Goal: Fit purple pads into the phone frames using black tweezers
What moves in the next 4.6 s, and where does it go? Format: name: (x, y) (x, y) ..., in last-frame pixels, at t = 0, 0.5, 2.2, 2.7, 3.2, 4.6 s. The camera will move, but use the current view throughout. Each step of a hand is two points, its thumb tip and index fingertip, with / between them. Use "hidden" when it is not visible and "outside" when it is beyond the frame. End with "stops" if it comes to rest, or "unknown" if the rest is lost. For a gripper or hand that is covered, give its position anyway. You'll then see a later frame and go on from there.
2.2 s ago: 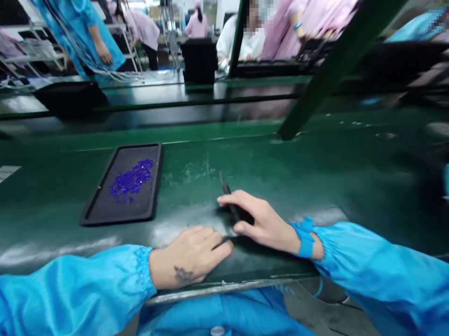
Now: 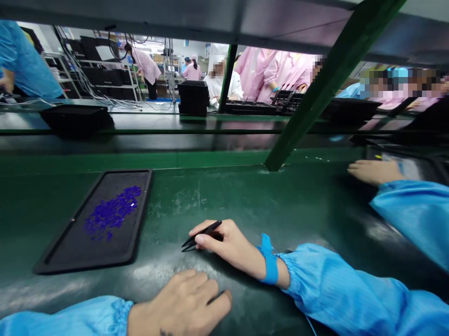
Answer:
black tweezers: (202, 235) (198, 241) (208, 223) (228, 197) (249, 202) (249, 283)
black phone carrier tray: hidden (269, 149) (269, 149) (269, 149) (269, 149) (247, 147)
right hand: (194, 236)/(189, 237) (191, 246)/(186, 243) (198, 224)/(198, 226) (218, 195)/(217, 197) (235, 203)/(228, 199) (235, 288)/(230, 269)

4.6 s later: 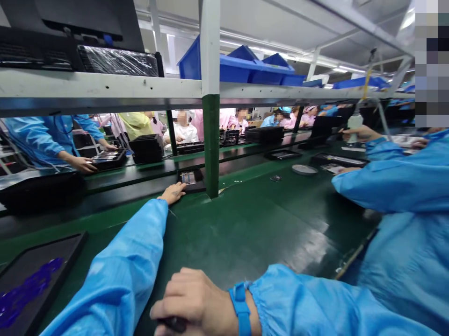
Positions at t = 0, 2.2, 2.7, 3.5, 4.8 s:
black tweezers: (172, 323) hidden hidden (159, 223) hidden
silver phone frame: (188, 177) (126, 317) stops
black phone carrier tray: (190, 179) (105, 333) stops
left hand: (187, 195)/(186, 189) outside (2, 292)/(3, 294) (45, 287)/(48, 288) (41, 285)/(40, 284)

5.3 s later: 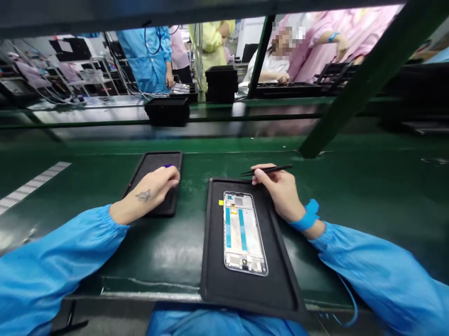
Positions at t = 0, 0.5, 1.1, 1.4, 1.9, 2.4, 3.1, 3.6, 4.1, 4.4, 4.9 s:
black tweezers: (267, 170) (272, 176) (259, 178) (258, 178) (257, 179) (265, 172) (256, 181) (255, 180) (255, 182) (253, 185) (253, 187)
silver phone frame: (243, 232) (243, 232) (243, 232) (243, 232) (243, 232) (241, 232) (232, 237) (239, 234) (246, 234) (251, 237) (251, 237)
small purple pad: hidden (230, 185) (230, 182) (229, 183) (229, 183) (238, 179) (231, 193) (230, 193) (228, 194) stops
left hand: (177, 181)/(177, 186) (228, 185)/(231, 185) (229, 183)/(229, 181) (230, 184)/(230, 182) (229, 185)/(230, 182) (243, 230)/(241, 225) (238, 251)/(239, 244) (230, 266)/(245, 244) (239, 252)/(246, 237) (240, 256)/(249, 245) (241, 257)/(243, 243)
right hand: (253, 168)/(252, 169) (255, 174)/(252, 172) (246, 177)/(243, 178) (245, 178)/(243, 178) (245, 178)/(242, 178) (253, 169)/(251, 173) (242, 182)/(242, 185) (241, 182)/(241, 184) (240, 186)/(240, 190) stops

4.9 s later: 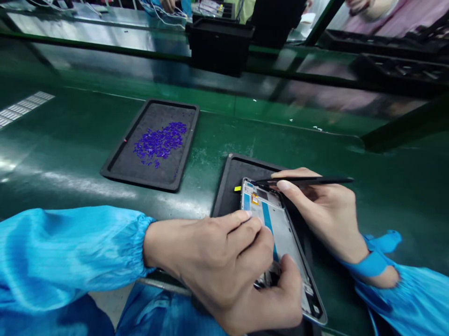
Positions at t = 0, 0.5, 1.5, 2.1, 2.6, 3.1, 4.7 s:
black tweezers: (303, 181) (301, 180) (302, 177) (300, 181) (305, 177) (331, 169) (359, 200)
silver phone frame: (279, 246) (279, 246) (278, 246) (277, 247) (266, 243) (262, 241) (240, 86)
black phone carrier tray: (261, 243) (261, 243) (261, 243) (261, 243) (261, 243) (263, 254) (239, 90)
left hand: (263, 275)/(269, 256) (265, 275)/(266, 257) (268, 278)/(277, 259) (272, 283)/(277, 261) (275, 296)/(279, 264) outside/(258, 291) (238, 201)/(239, 196)
right hand: (277, 179)/(272, 179) (276, 179)/(266, 180) (277, 176)/(268, 181) (276, 178)/(266, 178) (281, 176)/(271, 179) (304, 163)/(293, 159) (348, 196)/(326, 191)

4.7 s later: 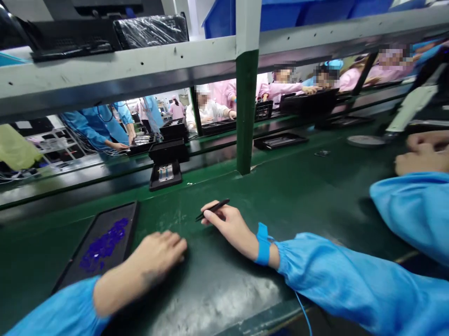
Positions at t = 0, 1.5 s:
black tweezers: (213, 210) (183, 228)
left hand: (178, 253)/(179, 248) outside/(267, 324)
right hand: (204, 211)/(202, 213) (171, 229)/(177, 236)

